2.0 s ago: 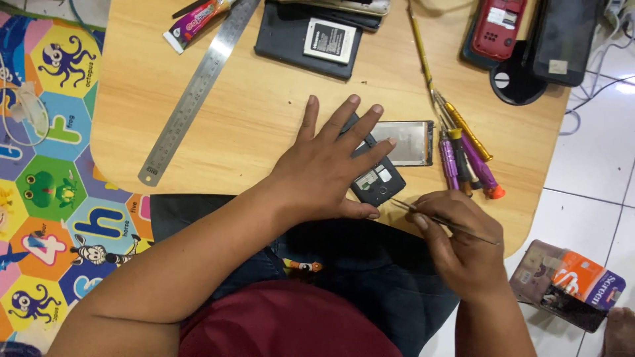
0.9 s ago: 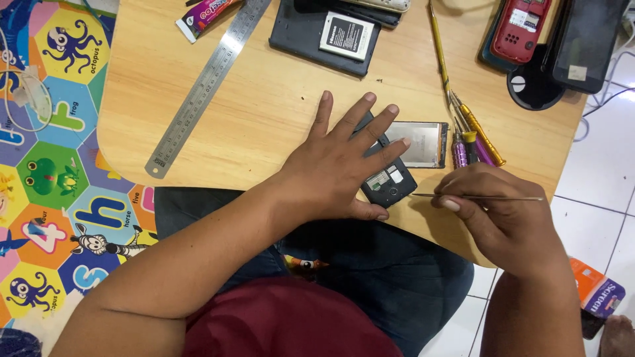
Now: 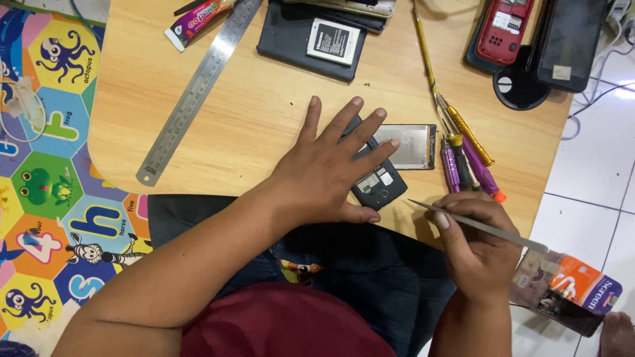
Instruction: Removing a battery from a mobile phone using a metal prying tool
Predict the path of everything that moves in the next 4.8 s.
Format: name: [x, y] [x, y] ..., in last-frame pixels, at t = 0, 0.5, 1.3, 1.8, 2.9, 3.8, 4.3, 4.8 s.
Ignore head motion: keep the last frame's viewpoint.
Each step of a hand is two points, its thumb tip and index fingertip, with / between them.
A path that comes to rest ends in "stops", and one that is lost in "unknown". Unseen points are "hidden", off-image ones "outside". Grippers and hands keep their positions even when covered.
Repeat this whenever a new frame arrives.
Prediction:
metal tweezers: [477, 225] [463, 221] [457, 233] hidden [492, 235] [439, 254] [420, 305] [447, 246]
black phone with open back: [371, 162] [371, 162] [371, 162] [371, 162] [351, 157] stops
silver phone screen panel: [398, 147] [398, 147] [398, 147] [398, 147] [390, 148] [391, 159] stops
left hand: [374, 219]/[397, 142] [374, 219]/[397, 142] [374, 219]/[397, 142] [376, 218]/[396, 145] [341, 215]/[377, 147] [332, 215]/[388, 151] [371, 272]/[354, 267] [312, 223]/[378, 160]
right hand: [439, 214]/[450, 211] [428, 207]/[433, 207] [423, 215]/[431, 213] [419, 195]/[421, 200] [468, 220]/[477, 219] [400, 229]/[406, 235] [379, 292]/[380, 281] [419, 235]/[424, 233]

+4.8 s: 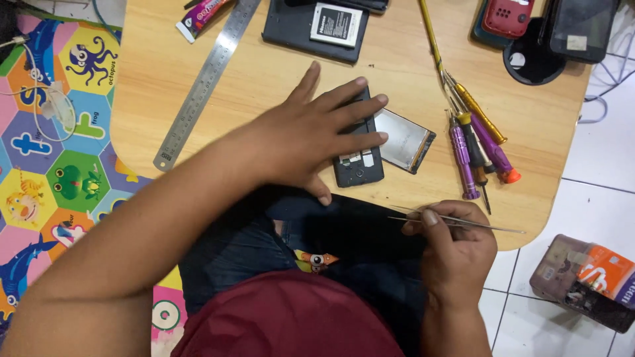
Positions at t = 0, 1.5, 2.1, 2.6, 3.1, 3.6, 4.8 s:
metal tweezers: [456, 222] [442, 186] [432, 166] [433, 196] [436, 162] [440, 203] [419, 153]
black phone with open back: [354, 138] [350, 125] [347, 129] stops
left hand: [319, 204]/[383, 138] [338, 176]/[379, 130] [341, 186]/[373, 141] [343, 185]/[377, 139] [335, 189]/[371, 145] stops
right hand: [427, 212]/[432, 211] [424, 176]/[425, 176] [411, 162]/[415, 170] [420, 185]/[421, 189] [408, 163]/[418, 165] [408, 189]/[408, 190] [393, 156]/[397, 162]

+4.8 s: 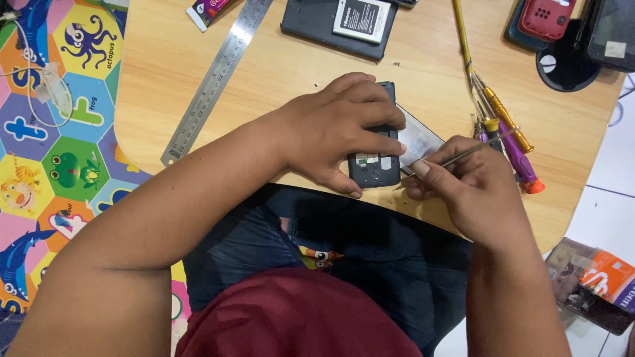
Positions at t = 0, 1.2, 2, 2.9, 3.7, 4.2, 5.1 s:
metal tweezers: [446, 164] [427, 253] [419, 248] [407, 243] [437, 214] [441, 217] [431, 163]
left hand: [353, 197]/[398, 153] [368, 193]/[406, 146] [364, 196]/[403, 147] [363, 195]/[401, 148] [355, 195]/[400, 148] stops
right hand: [418, 165]/[422, 171] [406, 224]/[418, 225] [397, 222]/[407, 221] [384, 213]/[390, 212] [401, 194]/[403, 195] [404, 195]/[409, 198] [396, 170]/[404, 179]

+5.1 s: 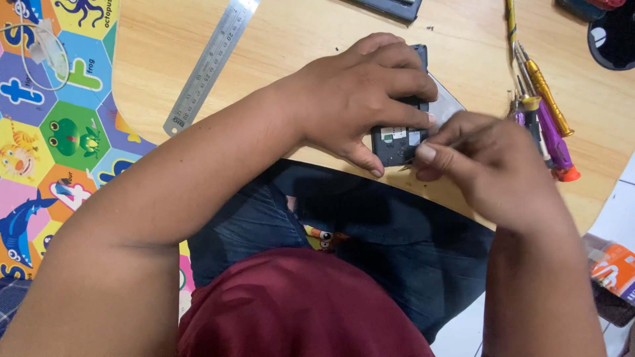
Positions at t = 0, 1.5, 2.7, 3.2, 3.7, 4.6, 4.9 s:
metal tweezers: [461, 142] hidden [449, 106] [525, 245] [506, 218] [474, 172] [455, 126]
left hand: [373, 175]/[429, 125] [374, 173]/[426, 123] [371, 177]/[425, 112] [370, 164]/[422, 111] [369, 162]/[428, 111] [374, 167]/[429, 112] [374, 168]/[427, 113]
right hand: [421, 149]/[428, 159] [414, 170]/[421, 170] [410, 134]/[423, 155] [559, 266]/[518, 209] [473, 188]/[456, 174] [432, 168]/[424, 166] [421, 151]/[413, 157]

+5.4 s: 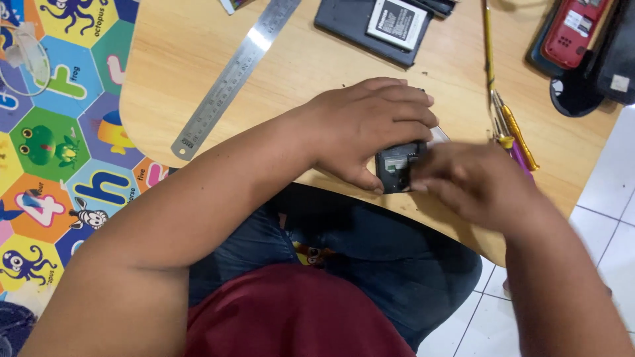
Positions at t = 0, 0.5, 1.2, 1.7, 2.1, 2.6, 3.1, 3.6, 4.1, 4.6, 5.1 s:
metal tweezers: [439, 203] [430, 247] [429, 247] [438, 247] [456, 167] [501, 269] [445, 290] [414, 269] [425, 261] [417, 259] [412, 255]
black phone with open back: [403, 142] [403, 139] [403, 140] [405, 140] [402, 143] [396, 158] [404, 157] [399, 155] [409, 196] stops
silver phone screen panel: [439, 136] [439, 136] [439, 136] [439, 136] [439, 136] [436, 149] [452, 148] [434, 134] [431, 154] [418, 147] [418, 147]
left hand: [381, 190]/[428, 140] [376, 193]/[430, 138] [374, 193]/[427, 140] [376, 194]/[430, 139] [374, 192]/[428, 140] [386, 196]/[428, 135] [399, 192]/[432, 134] [402, 193]/[431, 139] [422, 233]/[450, 182] [425, 233]/[446, 186] [424, 232]/[446, 186]
right hand: [419, 185]/[413, 183] [411, 221]/[413, 221] [417, 216]/[412, 197] [417, 219]/[412, 218] [421, 186]/[421, 189] [463, 234]/[469, 233] [428, 285]/[426, 249] [422, 293]/[416, 255] [421, 274]/[429, 244] [415, 270]/[422, 242] [409, 266]/[415, 238]

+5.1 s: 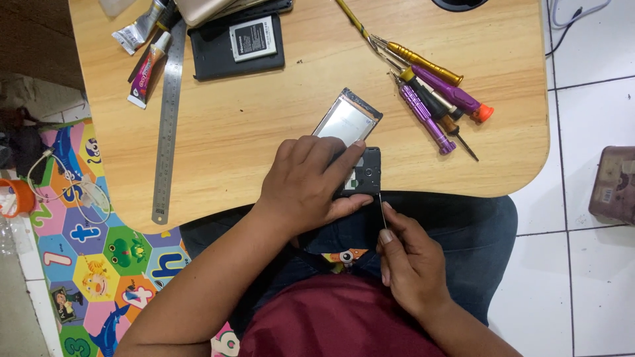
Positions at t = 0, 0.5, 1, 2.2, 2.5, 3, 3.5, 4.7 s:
metal tweezers: [385, 224] [388, 220] [385, 202] [480, 199] [417, 227] [421, 246] [418, 249] [436, 201]
black phone with open back: [336, 171] [333, 170] [331, 169] [310, 138] [306, 137] [306, 137] [306, 137] [308, 132]
left hand: [372, 198]/[360, 147] [372, 196]/[357, 147] [369, 193]/[352, 144] [308, 177]/[336, 145] [359, 244]/[365, 225] [354, 250]/[351, 249] [367, 266]/[364, 250] [331, 188]/[300, 114]
right hand: [386, 236]/[382, 206] [389, 226]/[380, 204] [386, 211]/[388, 197] [510, 191]/[486, 177] [450, 231]/[441, 215] [381, 251]/[384, 242] [377, 257]/[377, 241] [400, 191]/[405, 193]

